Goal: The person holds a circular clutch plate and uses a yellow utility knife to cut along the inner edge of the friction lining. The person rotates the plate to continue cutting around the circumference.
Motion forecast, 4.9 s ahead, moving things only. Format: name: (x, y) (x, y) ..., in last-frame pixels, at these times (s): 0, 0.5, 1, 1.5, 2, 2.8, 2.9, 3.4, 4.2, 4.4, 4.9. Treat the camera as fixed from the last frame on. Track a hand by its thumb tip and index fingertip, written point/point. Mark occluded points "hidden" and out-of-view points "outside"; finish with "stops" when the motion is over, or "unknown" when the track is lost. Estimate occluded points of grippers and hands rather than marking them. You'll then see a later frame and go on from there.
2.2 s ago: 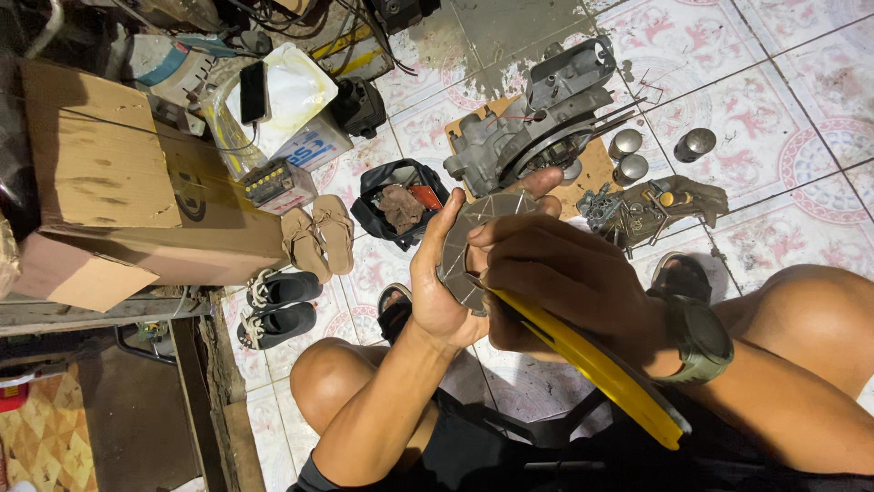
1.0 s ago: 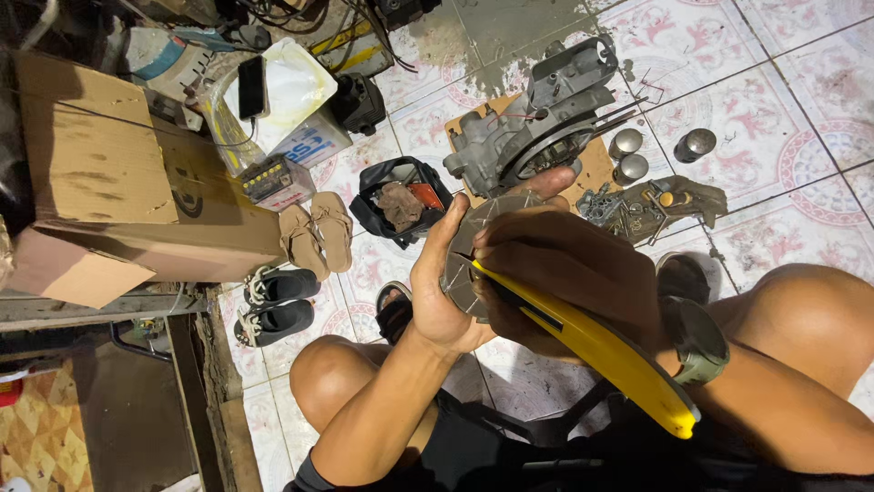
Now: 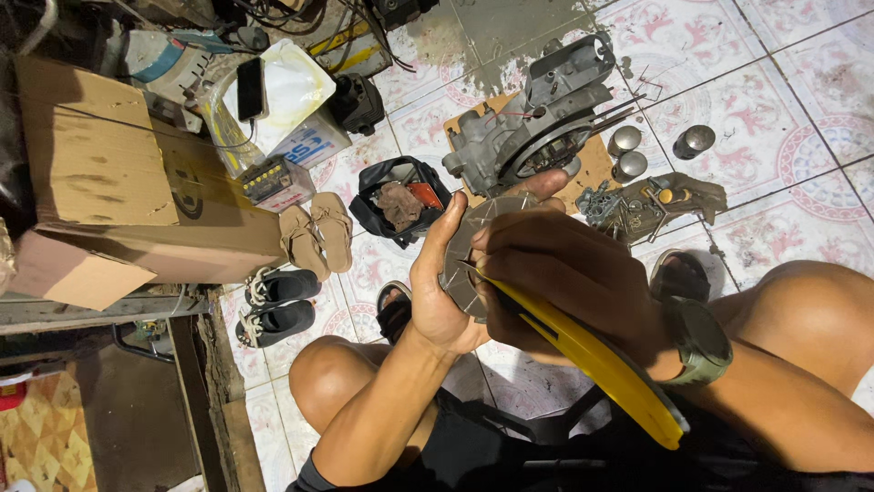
yellow utility knife: (587, 354) (594, 356) (590, 347) (585, 344) (579, 342) (581, 336) (592, 342) (586, 345) (584, 340) (581, 338) (571, 329)
left hand: (458, 200)/(553, 186) (457, 204)/(536, 213) (456, 205)/(540, 202) (455, 207)/(542, 194) (450, 201)/(548, 186) (459, 203)/(555, 188) (457, 204)/(553, 190) (453, 207)/(545, 196) (462, 210)/(554, 185) (458, 215)/(544, 194) (457, 218)/(542, 208)
right hand: (480, 291)/(483, 272) (484, 285)/(481, 278) (478, 291)/(480, 272) (477, 291)/(476, 269) (472, 291)/(475, 262) (475, 291)/(476, 257) (481, 289)/(482, 263) (474, 297)/(471, 275) (476, 289)/(473, 264) (476, 292)/(473, 260) (474, 289)/(476, 253)

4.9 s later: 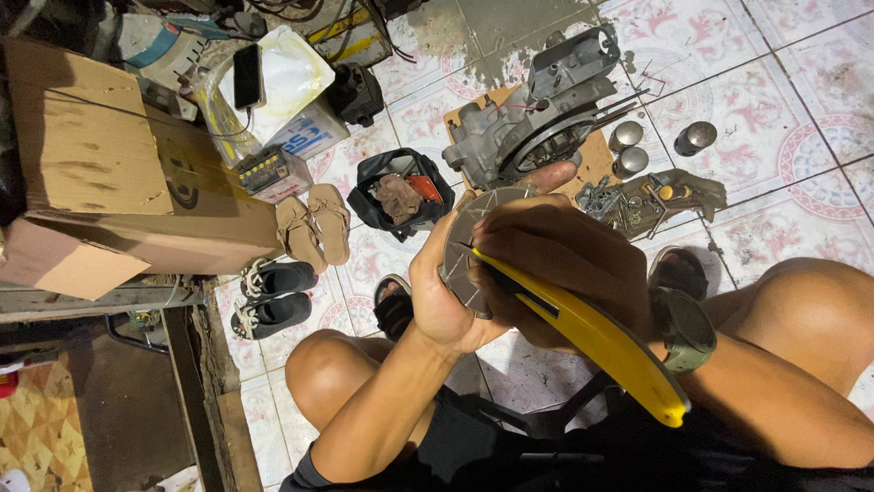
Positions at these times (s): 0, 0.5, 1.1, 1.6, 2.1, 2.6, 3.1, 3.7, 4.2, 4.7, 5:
yellow utility knife: (583, 325) (599, 339) (601, 333) (603, 328) (606, 326) (596, 318) (599, 321) (605, 324) (601, 332) (583, 352) (584, 357)
left hand: (464, 211)/(552, 201) (466, 208)/(557, 191) (468, 200)/(568, 203) (468, 208)/(567, 203) (469, 203)/(570, 193) (476, 213)/(570, 191) (471, 203)/(568, 185) (472, 212)/(571, 194) (464, 212)/(532, 205) (469, 216)/(564, 212) (465, 216)/(530, 218)
right hand: (482, 283)/(486, 246) (488, 291)/(486, 261) (485, 292)/(482, 263) (484, 287)/(485, 261) (484, 289)/(485, 259) (487, 283)/(491, 242) (487, 288)/(488, 248) (486, 287)/(487, 253) (492, 293)/(486, 259) (478, 301)/(480, 267) (483, 304)/(486, 272)

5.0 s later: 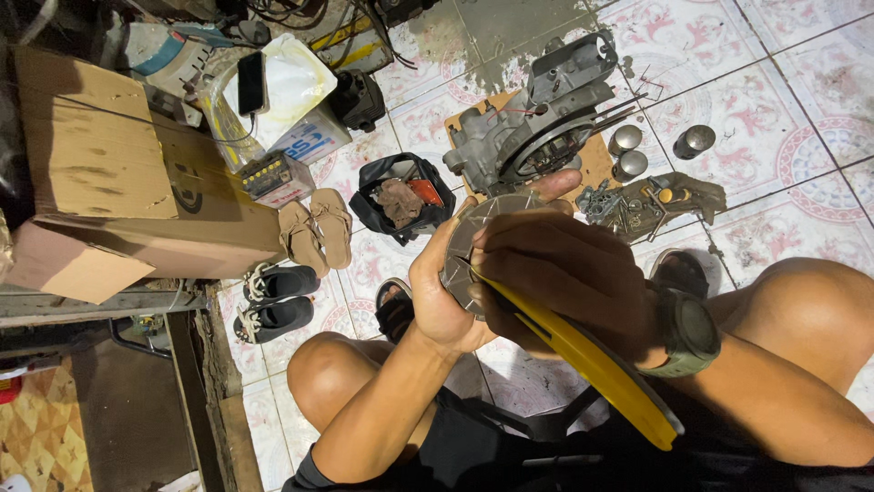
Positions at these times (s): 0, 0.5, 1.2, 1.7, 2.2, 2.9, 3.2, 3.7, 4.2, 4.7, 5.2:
yellow utility knife: (579, 351) (577, 344) (703, 252) (664, 235) (632, 265) (632, 277) (630, 283) stops
left hand: (465, 217)/(528, 218) (470, 210)/(567, 188) (461, 212)/(500, 219) (446, 211)/(544, 217) (449, 219)/(528, 224) (456, 221)/(530, 236) (454, 222)/(536, 233) (455, 223)/(536, 230) (455, 224)/(541, 239) (456, 224)/(541, 229) (460, 225)/(543, 244)
right hand: (481, 300)/(484, 269) (486, 309)/(485, 264) (568, 217)/(577, 202) (524, 238)/(538, 206) (517, 269)/(517, 224) (539, 274)/(528, 237) (538, 285)/(526, 244) (529, 281)/(526, 234) (528, 277)/(534, 239) (528, 269)/(529, 237) (532, 277)/(529, 225)

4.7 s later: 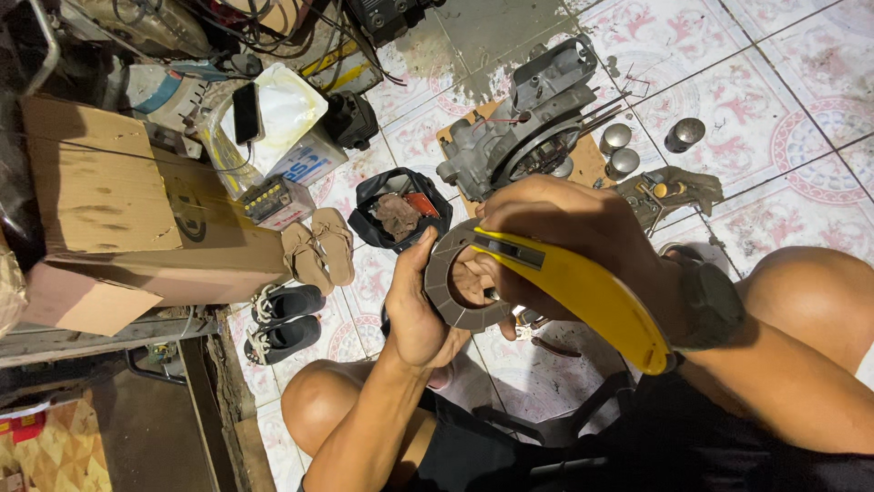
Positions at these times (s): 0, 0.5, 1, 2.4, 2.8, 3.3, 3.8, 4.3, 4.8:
round clutch plate: (474, 273) (478, 274) (470, 271) (471, 252) stops
yellow utility knife: (582, 284) (584, 288) (578, 289) (557, 325) (549, 338) (553, 342) (559, 351) (564, 355) (567, 350)
left hand: (432, 239)/(515, 237) (436, 239)/(516, 252) (429, 235)/(513, 242) (413, 239)/(500, 200) (464, 284)/(411, 257) (483, 279)/(427, 241) (483, 288)/(423, 245) (410, 248)/(500, 192) (467, 297)/(411, 259)
right hand: (490, 280)/(491, 249) (494, 287)/(487, 238) (492, 293)/(491, 238) (469, 281)/(471, 254) (458, 285)/(463, 264) (464, 279)/(460, 270) (458, 280)/(456, 278) (466, 298)/(462, 276) (460, 294)/(464, 279)

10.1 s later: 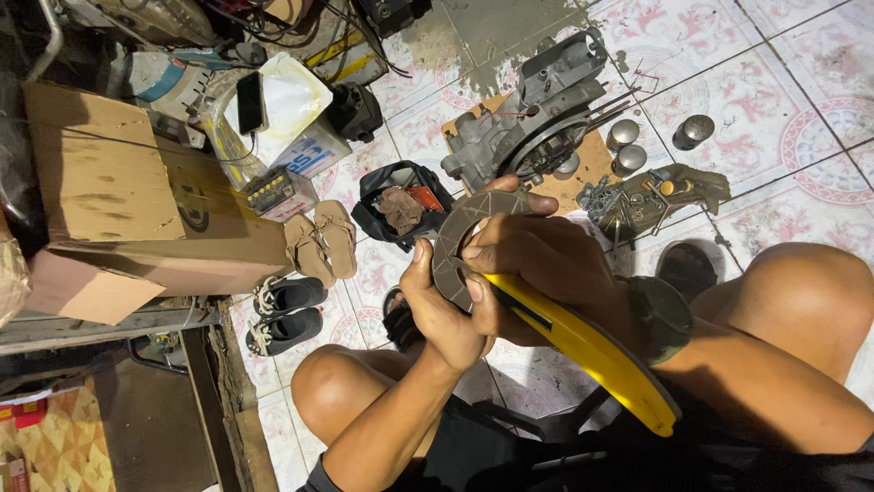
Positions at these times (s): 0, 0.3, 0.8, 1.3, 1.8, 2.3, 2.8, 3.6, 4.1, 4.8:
right hand: (473, 280)/(473, 276) (475, 278)/(475, 278) (474, 280)/(470, 276) (474, 300)/(473, 274) (476, 285)/(476, 281) (479, 279)/(480, 279) (472, 280)/(473, 280) (480, 278)/(477, 278) (477, 283)/(478, 283) (473, 283)/(469, 268)

